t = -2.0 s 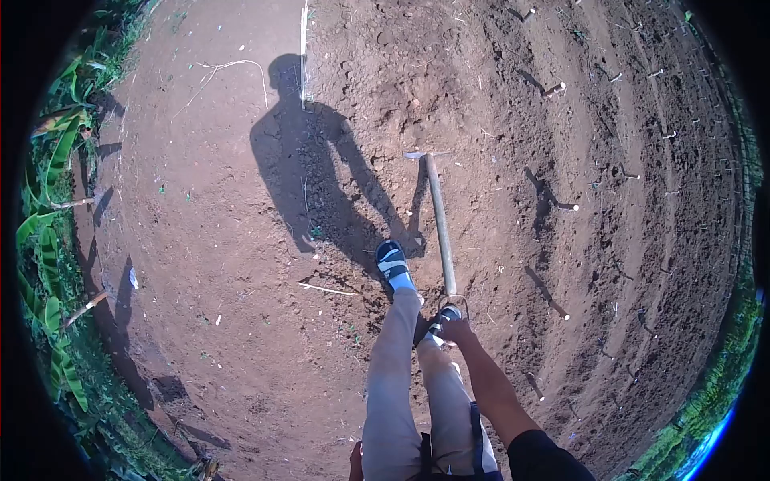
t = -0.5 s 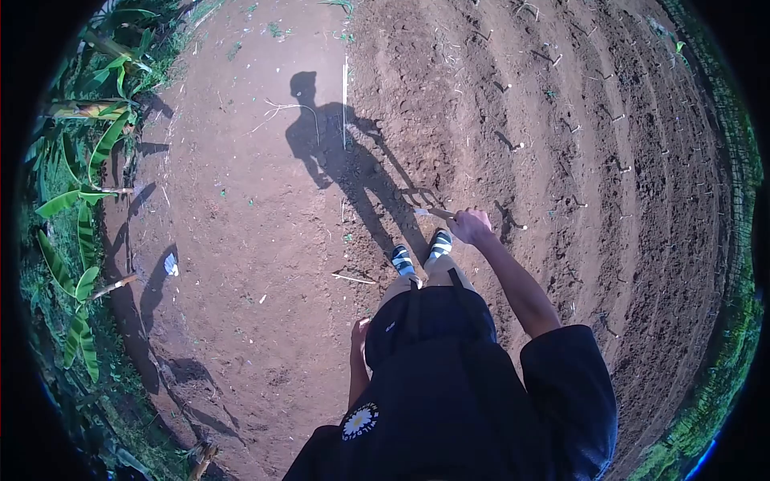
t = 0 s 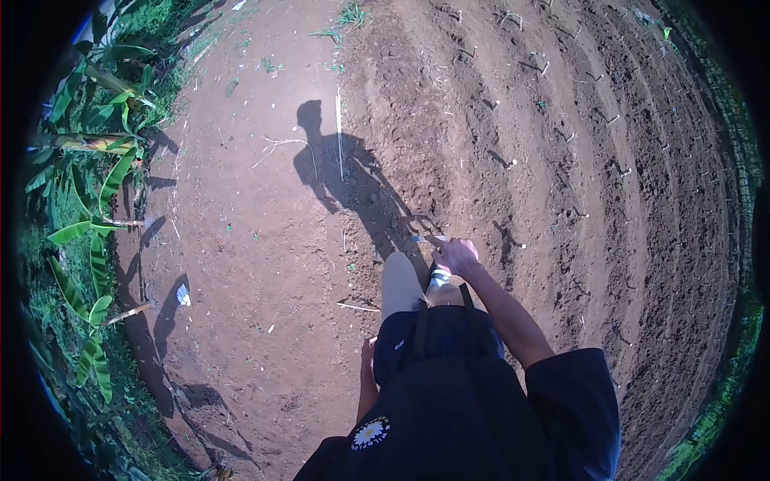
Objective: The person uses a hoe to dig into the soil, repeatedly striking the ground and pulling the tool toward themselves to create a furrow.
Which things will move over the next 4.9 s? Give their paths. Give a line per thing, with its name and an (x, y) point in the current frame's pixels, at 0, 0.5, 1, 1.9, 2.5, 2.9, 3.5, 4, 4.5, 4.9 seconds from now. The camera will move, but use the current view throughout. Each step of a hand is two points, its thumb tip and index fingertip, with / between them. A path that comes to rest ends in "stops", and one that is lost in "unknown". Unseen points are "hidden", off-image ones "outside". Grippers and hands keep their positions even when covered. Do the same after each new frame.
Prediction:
digging fork with a wooden shaft and D-grip: (434, 242) (439, 237) (446, 227) (433, 227) (434, 262) (435, 285) (437, 285) (429, 294) (428, 318) (431, 306)
left hand: (366, 319)/(366, 314) (373, 288)/(373, 283) (379, 286)/(379, 284) (384, 362)/(380, 356) (379, 425)/(375, 421) unknown
right hand: (437, 252)/(433, 237) (433, 254)/(445, 257) (443, 254)/(453, 256) (426, 251)/(435, 253) (428, 273)/(437, 274) (437, 332)/(442, 333) (443, 352)/(443, 345) (426, 304)/(437, 297) (430, 330)/(443, 326) (429, 317)/(438, 311)

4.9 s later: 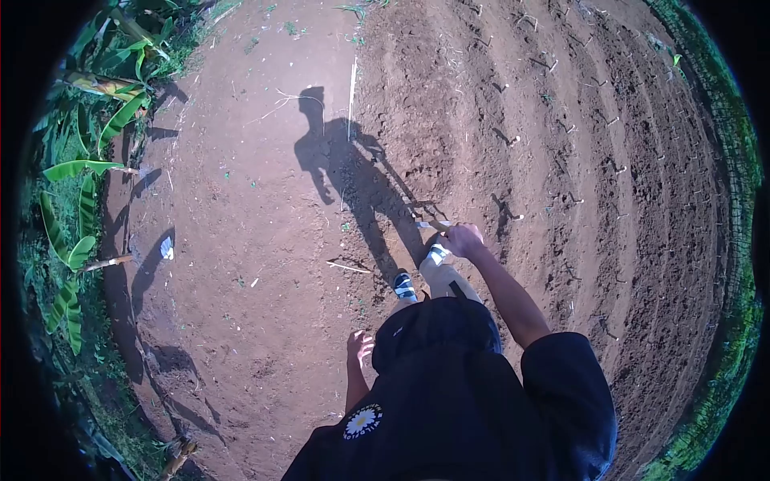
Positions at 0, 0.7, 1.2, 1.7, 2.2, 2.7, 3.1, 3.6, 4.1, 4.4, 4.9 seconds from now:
digging fork with a wooden shaft and D-grip: (442, 228) (457, 207) (459, 206) (440, 207) (439, 212) (436, 224) (438, 251) (434, 267) (434, 266) (438, 256) (434, 275)
left hand: (365, 332)/(362, 330) (390, 273)/(390, 272) (391, 262)/(390, 261) (381, 264)/(380, 259) (382, 344)/(378, 339) (380, 343)/(378, 337) (385, 376)/(383, 371) (392, 395)/(390, 392) (394, 401)/(391, 397) (387, 386)/(386, 382) (370, 371)/(371, 368)
right hand: (439, 239)/(447, 237) (445, 235)/(458, 238) (453, 244)/(465, 249) (427, 244)/(436, 247) (426, 242)/(435, 242) (426, 244)/(436, 246) (432, 295)/(438, 292) (428, 333)/(435, 328) (432, 335)/(438, 331) (436, 300)/(441, 296) (432, 285)/(444, 284)

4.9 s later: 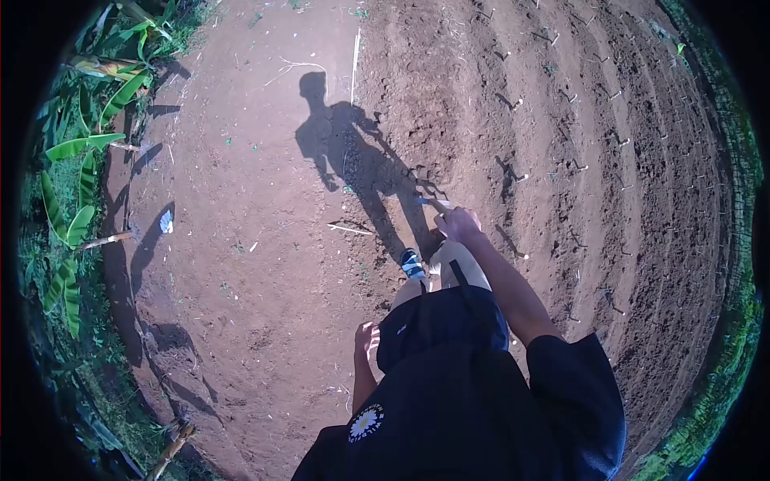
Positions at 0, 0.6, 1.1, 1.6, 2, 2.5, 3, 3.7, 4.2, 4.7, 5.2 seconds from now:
digging fork with a wooden shaft and D-grip: (440, 208) (464, 193) (463, 195) (466, 181) (446, 178) (444, 185) (443, 196) (438, 244) (442, 246) (437, 227) (437, 258)
left hand: (371, 323)/(372, 322) (386, 258)/(386, 253) (392, 257)/(390, 253) (381, 250)/(380, 246) (376, 240)/(372, 237) (386, 327)/(381, 319) (367, 330)/(365, 323) unknown
right hand: (439, 217)/(450, 220) (452, 215)/(465, 219) (457, 232)/(467, 238) (462, 217)/(472, 224) (429, 209)/(439, 217) (429, 211)/(438, 212) (430, 212)/(440, 214) (437, 302)/(443, 303) (447, 309)/(452, 307) (435, 227)/(452, 225) (436, 285)/(445, 285)

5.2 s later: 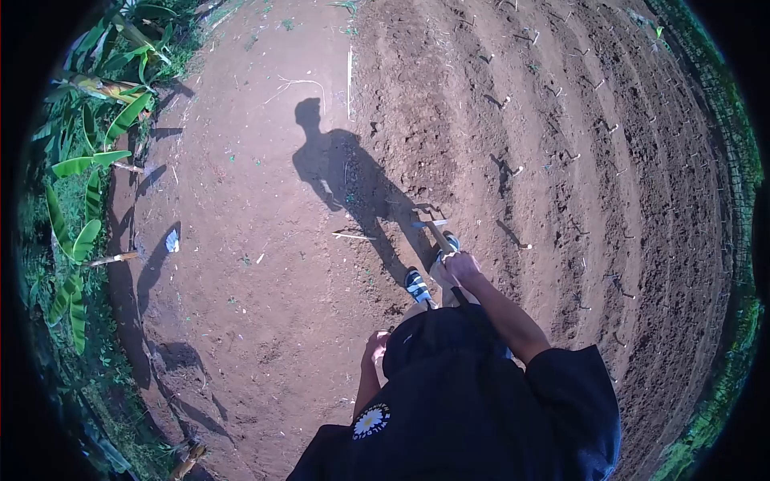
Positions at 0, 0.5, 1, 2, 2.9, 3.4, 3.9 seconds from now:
digging fork with a wooden shaft and D-grip: (440, 239) (452, 214) (456, 205) (444, 189) (443, 236) (436, 264) (437, 261)
left hand: (385, 332)/(385, 328) (393, 270)/(389, 263) (389, 263)/(387, 259) (381, 275)/(376, 271) (370, 381)/(368, 376) (397, 413)/(396, 409) (400, 410)/(399, 406)
right hand: (441, 265)/(450, 265) (444, 240)/(453, 242) (447, 232)/(458, 236) (428, 204)/(440, 211) (439, 266)/(448, 271) (437, 327)/(443, 325) (440, 323)/(446, 319)

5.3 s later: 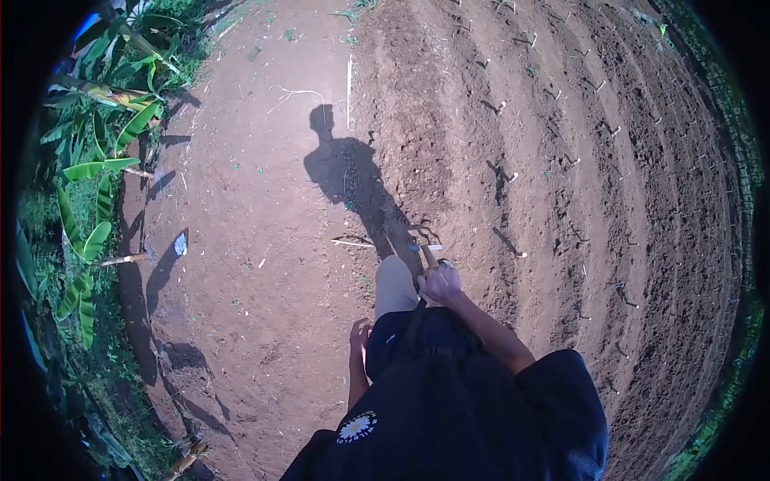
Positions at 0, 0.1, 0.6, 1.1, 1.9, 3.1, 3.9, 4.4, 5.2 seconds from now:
digging fork with a wooden shaft and D-grip: (430, 259) (431, 258) (430, 255) (429, 242) (423, 232) (429, 290) (416, 289) (425, 332) (436, 287)
left hand: (366, 326)/(366, 320) (369, 319)/(367, 312) (437, 296)/(439, 272) (432, 268)/(433, 262) (431, 250)/(428, 250) (434, 356)/(434, 346) (375, 393)/(370, 386) (382, 395)/(379, 391) (384, 362)/(384, 358)
right hand: (428, 277)/(433, 280) (429, 279)/(434, 281) (441, 292)/(439, 280) (440, 270)/(439, 262) (438, 258)/(438, 254) (436, 353)/(437, 345) (421, 303)/(434, 299) (422, 351)/(433, 348) (433, 295)/(449, 290)

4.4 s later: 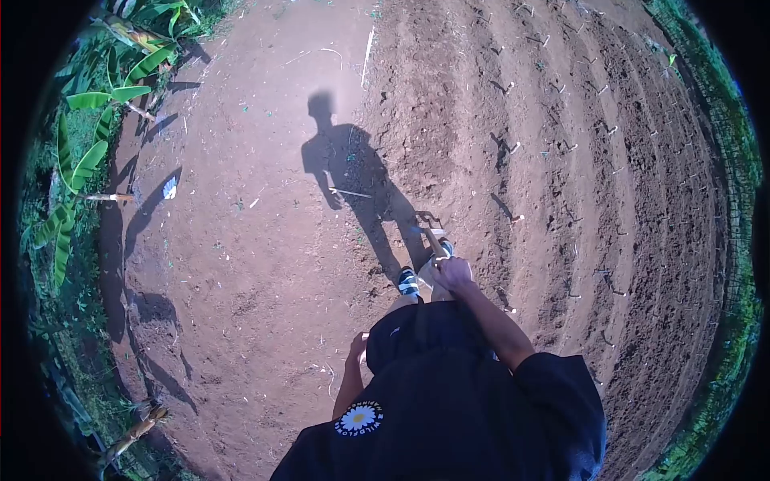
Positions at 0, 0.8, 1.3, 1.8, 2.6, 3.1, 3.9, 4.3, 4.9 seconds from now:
digging fork with a wooden shaft and D-grip: (436, 245) (453, 193) (462, 187) (460, 207) (445, 211) (440, 220) (433, 247) (430, 257) (429, 261)
left hand: (373, 334)/(369, 331) (381, 291)/(381, 289) (381, 289)/(382, 286) (386, 241)/(385, 239) (378, 311)/(376, 307) (414, 276)/(413, 268) (432, 292)/(429, 287) (428, 313)/(422, 308) (377, 348)/(375, 346)
right hand: (431, 266)/(442, 266) (450, 199)/(465, 199) (459, 194)/(470, 202) (464, 243)/(470, 255) (438, 228)/(445, 239) (445, 237)/(449, 239) (435, 297)/(436, 297) (430, 314)/(435, 321) (428, 328)/(433, 326)

